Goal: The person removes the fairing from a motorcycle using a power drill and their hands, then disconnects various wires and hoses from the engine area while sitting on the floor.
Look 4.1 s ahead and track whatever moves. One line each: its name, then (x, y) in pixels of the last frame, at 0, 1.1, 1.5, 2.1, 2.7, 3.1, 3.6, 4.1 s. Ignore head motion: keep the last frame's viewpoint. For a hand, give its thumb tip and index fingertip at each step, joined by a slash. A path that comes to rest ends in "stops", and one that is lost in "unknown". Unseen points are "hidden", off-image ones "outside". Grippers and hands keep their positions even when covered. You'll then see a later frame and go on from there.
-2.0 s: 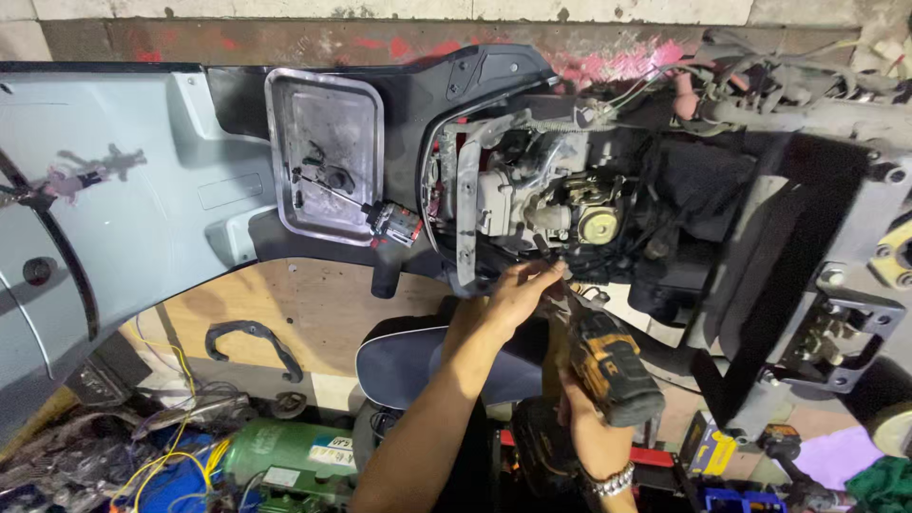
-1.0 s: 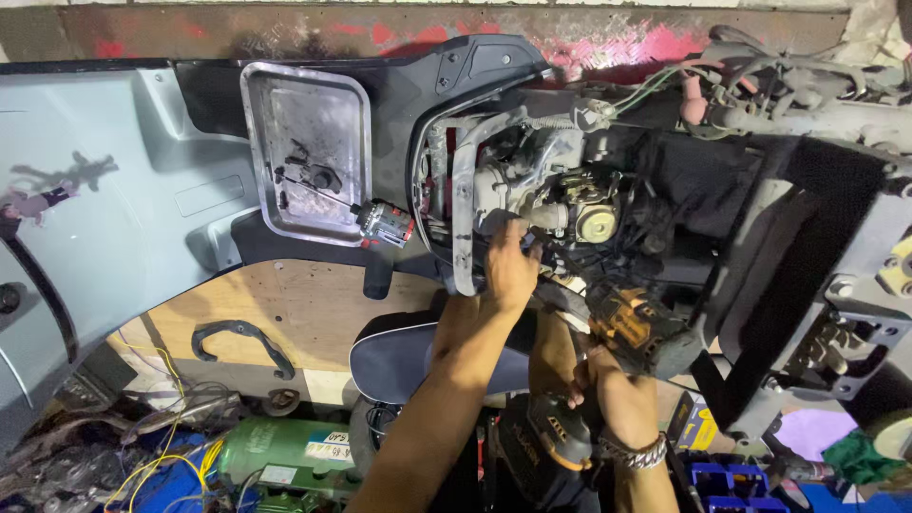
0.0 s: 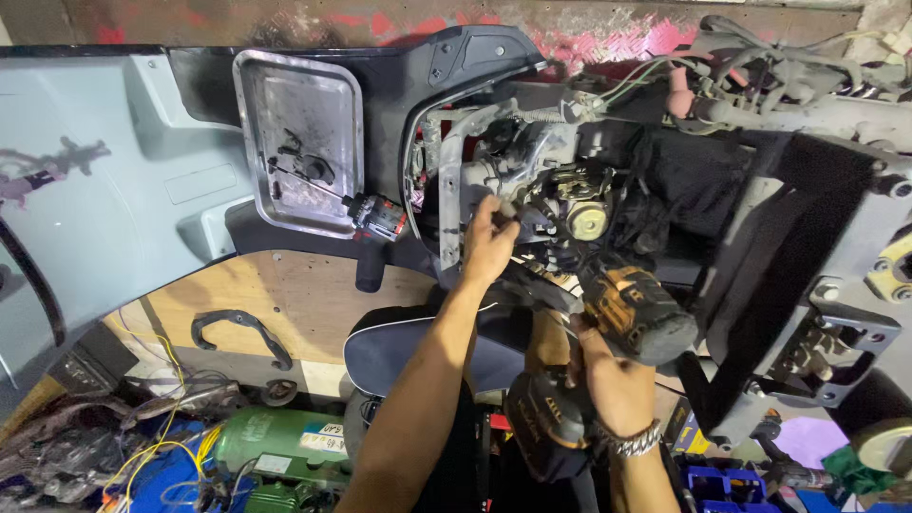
orange and black cordless impact driver: (631, 313) (617, 288) (626, 294) (657, 313) (573, 339) (480, 297) (329, 209) (320, 150)
left hand: (516, 222)/(510, 210) (521, 218)/(526, 189) (523, 215)/(530, 187) (540, 211)/(541, 197) (350, 213)/(360, 235) (306, 158)/(285, 147) (361, 274)/(336, 235) (342, 204)/(316, 196)
right hand: (580, 326)/(579, 322) (564, 303)/(566, 297) (572, 306)/(566, 301) (610, 327)/(598, 315) (529, 375)/(521, 367) (445, 330)/(439, 324) (322, 260)/(330, 235) (529, 249)/(534, 204)

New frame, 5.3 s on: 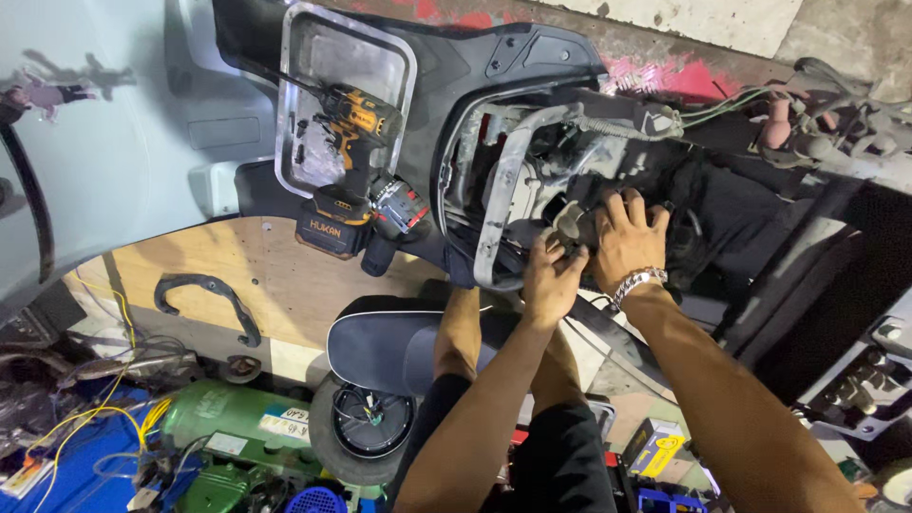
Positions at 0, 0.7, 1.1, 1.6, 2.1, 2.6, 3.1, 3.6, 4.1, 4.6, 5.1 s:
brass-capped carburetor with intake manifold: (598, 224) (604, 237) (587, 252) (580, 251) (578, 270) (571, 255) (593, 247) (582, 240) (579, 239) (590, 239) (593, 253)
left hand: (585, 250)/(553, 228) (589, 263)/(557, 244) (572, 276)/(533, 245) (559, 267)/(552, 244) (572, 288)/(562, 266) (559, 278)/(544, 247) (561, 276)/(549, 246) (554, 272)/(551, 249) (556, 270)/(541, 244) (565, 262)/(539, 243) (569, 265)/(541, 257)
right hand: (594, 252)/(604, 214) (596, 264)/(612, 219) (593, 264)/(589, 239) (582, 268)/(579, 255) (601, 295)/(589, 277) (580, 279)/(580, 263) (574, 290)/(589, 253) (584, 342)/(603, 292) (570, 330)/(592, 295) (595, 315)/(607, 294) (599, 311)/(606, 298)

